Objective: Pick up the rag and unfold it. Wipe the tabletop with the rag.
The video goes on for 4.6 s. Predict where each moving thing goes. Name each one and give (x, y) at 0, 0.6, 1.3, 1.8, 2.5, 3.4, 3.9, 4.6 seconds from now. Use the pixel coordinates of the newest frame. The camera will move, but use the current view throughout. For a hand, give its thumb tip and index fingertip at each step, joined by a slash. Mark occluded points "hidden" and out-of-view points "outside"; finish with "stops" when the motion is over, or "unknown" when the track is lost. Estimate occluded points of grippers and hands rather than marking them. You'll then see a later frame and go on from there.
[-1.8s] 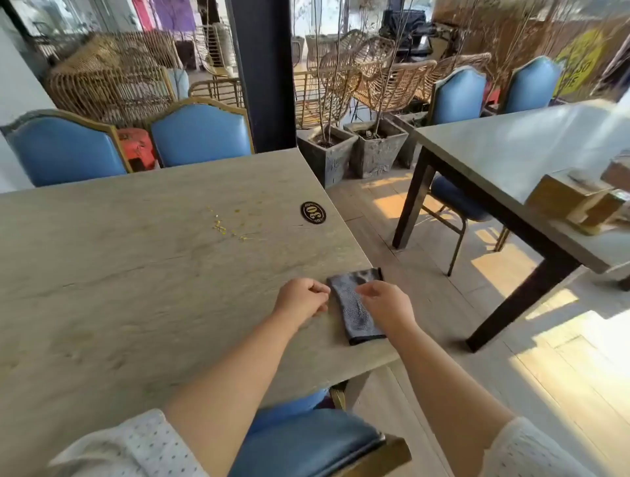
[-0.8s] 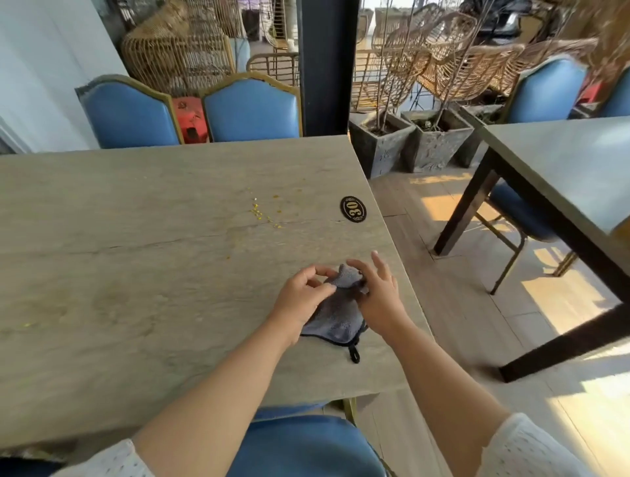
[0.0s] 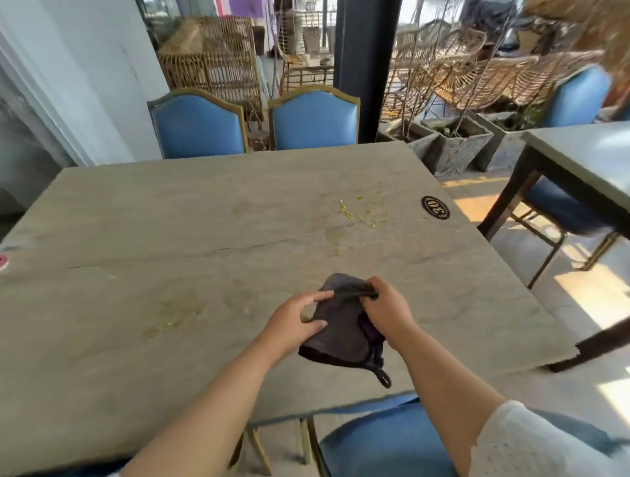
gray rag with black trim: (344, 325) (360, 327) (359, 258) (360, 249) (359, 231) (445, 288) (414, 274) (344, 252)
left hand: (326, 322)/(335, 292) (322, 305)/(339, 294) (315, 271)/(307, 257) (306, 254)/(297, 243) (302, 239)/(295, 228) (324, 248)/(319, 236) (324, 250)/(320, 238) (301, 235)/(300, 225)
right hand: (366, 294)/(360, 291) (372, 317)/(381, 296) (331, 254)/(350, 236) (341, 246)/(354, 228) (346, 232)/(354, 214) (430, 276)/(455, 267) (401, 267)/(418, 251) (342, 256)/(328, 239)

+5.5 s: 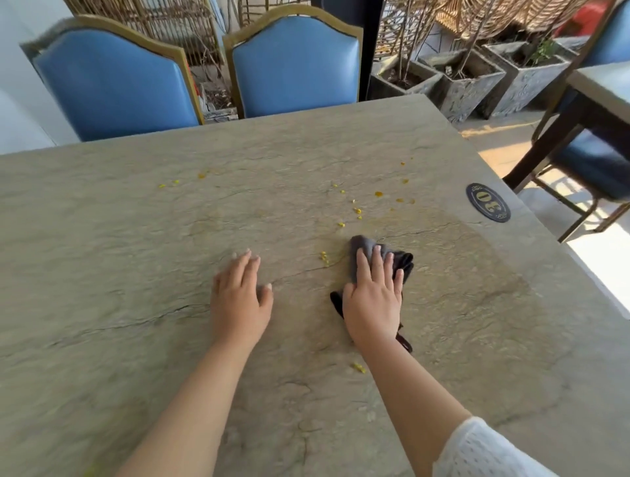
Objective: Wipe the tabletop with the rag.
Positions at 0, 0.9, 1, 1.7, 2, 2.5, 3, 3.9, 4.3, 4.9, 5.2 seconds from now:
gray rag with black trim: (374, 285) (305, 282) (302, 318) (318, 356) (405, 352) (445, 292) (400, 210) (353, 226) (305, 223) (350, 269) (292, 351)
yellow food crumbs: (356, 210) (356, 210) (356, 210) (356, 210) (356, 210) (356, 210) (358, 206) (318, 374) (318, 374) (318, 374) (308, 405)
left hand: (267, 284)/(256, 262) (250, 284)/(247, 262) (248, 284)/(246, 259) (254, 316)/(240, 282) (256, 316)/(250, 281) (314, 273)/(301, 245) (317, 247)/(291, 229) (265, 249)/(262, 227) (258, 260)/(257, 237) (236, 313)/(234, 288) (236, 316)/(232, 286)
right hand: (355, 279)/(366, 245) (301, 287)/(279, 259) (302, 327)/(270, 308) (328, 346)/(295, 346) (398, 354)/(380, 315) (429, 282)/(455, 257) (386, 204)/(387, 181) (355, 219)/(340, 196) (304, 222)/(280, 209) (347, 270)/(323, 249) (293, 354)/(254, 344)

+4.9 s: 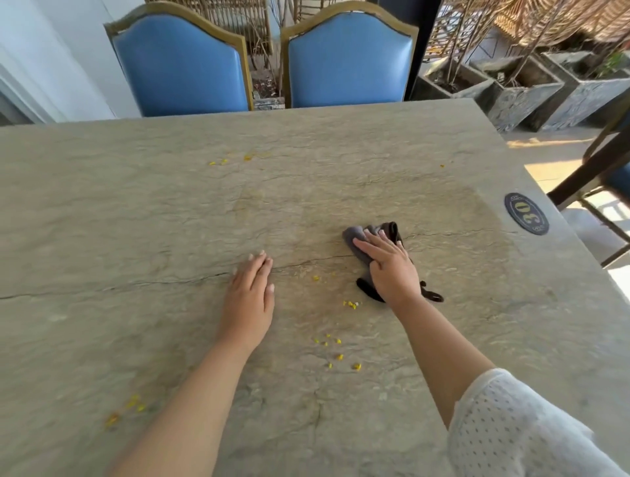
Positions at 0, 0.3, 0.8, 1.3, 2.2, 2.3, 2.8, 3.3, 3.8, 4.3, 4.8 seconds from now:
gray rag with black trim: (378, 261) (317, 326) (290, 250) (297, 255) (310, 249) (302, 233) (284, 214) (245, 247) (212, 247) (239, 298) (206, 268)
yellow food crumbs: (338, 349) (325, 377) (323, 383) (323, 383) (323, 383) (323, 383) (323, 383) (323, 383) (323, 383) hidden hidden
left hand: (269, 285)/(268, 264) (267, 289)/(267, 262) (246, 290)/(226, 264) (240, 290)/(224, 262) (336, 265)/(334, 230) (325, 248)/(326, 217) (303, 227)/(306, 200) (272, 252)/(262, 224) (241, 250)/(229, 223) (220, 287)/(223, 262) (118, 320)/(91, 297)
right hand: (375, 261)/(355, 239) (317, 329)/(283, 314) (274, 251)/(263, 223) (281, 257)/(274, 226) (356, 264)/(356, 237) (353, 258)/(354, 229) (335, 235)/(335, 204) (330, 238)/(329, 209) (315, 255)/(314, 225) (263, 273)/(254, 250) (166, 270)/(183, 235)

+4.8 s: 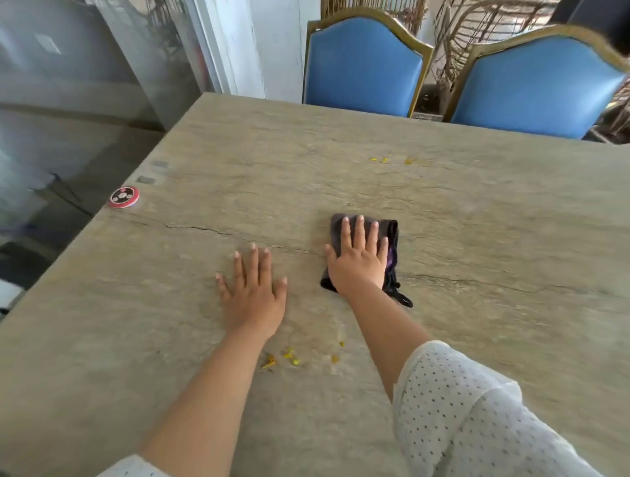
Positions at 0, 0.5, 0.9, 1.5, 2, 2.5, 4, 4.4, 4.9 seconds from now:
gray rag with black trim: (362, 254) (360, 230) (290, 210) (285, 182) (273, 181) (227, 192) (167, 291) (199, 296) (209, 296)
left hand: (280, 275)/(264, 248) (264, 243)/(250, 219) (256, 240)/(246, 217) (243, 234)/(221, 208) (197, 235)/(174, 215) (180, 240)/(161, 222) (105, 315)/(104, 288) (102, 334)/(110, 311) (144, 335)/(112, 315)
right hand: (329, 245)/(348, 218) (328, 220)/(352, 199) (268, 211)/(266, 186) (264, 176)/(269, 158) (250, 175)/(258, 157) (213, 196)/(201, 178) (138, 305)/(127, 276) (168, 303)/(166, 271) (188, 309)/(175, 279)

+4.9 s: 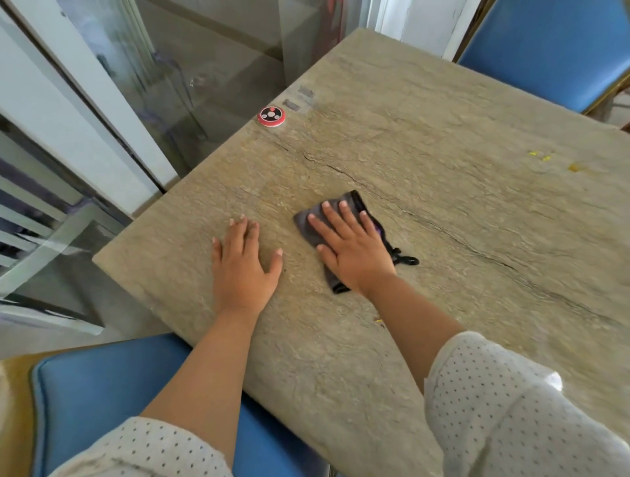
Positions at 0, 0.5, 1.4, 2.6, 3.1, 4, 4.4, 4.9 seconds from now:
gray rag with black trim: (342, 239) (363, 246) (378, 263) (416, 288) (326, 276) (417, 362) (396, 318) (382, 352)
left hand: (275, 252)/(252, 225) (312, 242)/(310, 212) (405, 276)/(427, 252) (287, 289)/(269, 263) (261, 283)/(253, 259) (329, 301)/(322, 268) stops
right hand: (322, 244)/(315, 212) (409, 249)/(402, 228) (496, 301)/(499, 272) (381, 275)/(414, 240) (319, 282)/(285, 261) (428, 357)/(392, 364) (404, 329)/(361, 306) (384, 361)/(346, 337)

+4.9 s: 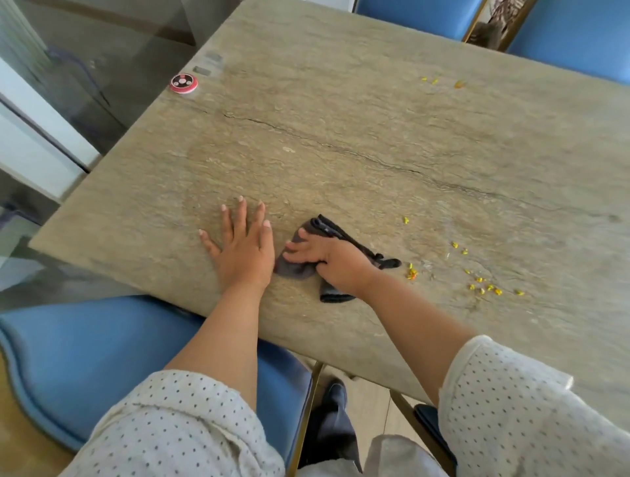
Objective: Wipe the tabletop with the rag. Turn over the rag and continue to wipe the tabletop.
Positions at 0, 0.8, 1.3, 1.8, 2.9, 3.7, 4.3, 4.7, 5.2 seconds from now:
gray rag with black trim: (322, 258) (359, 259) (408, 257) (395, 260) (459, 246) (450, 190) (409, 202) (413, 205) (444, 209)
yellow food crumbs: (481, 284) (481, 284) (481, 284) (481, 284) (452, 294) stops
left hand: (263, 223)/(259, 201) (311, 214)/(312, 195) (319, 221)/(312, 191) (345, 227)/(348, 204) (383, 220)/(386, 194) (437, 155)/(426, 149) (393, 171)/(403, 162) (438, 213)/(440, 192) (459, 226)/(478, 213)
right hand: (325, 265)/(289, 254) (337, 258)/(326, 224) (394, 250)/(405, 213) (390, 248)/(381, 218) (454, 246)/(428, 226) (482, 193)/(484, 184) (437, 207)/(432, 193) (540, 265)/(533, 242) (557, 293)/(558, 271)

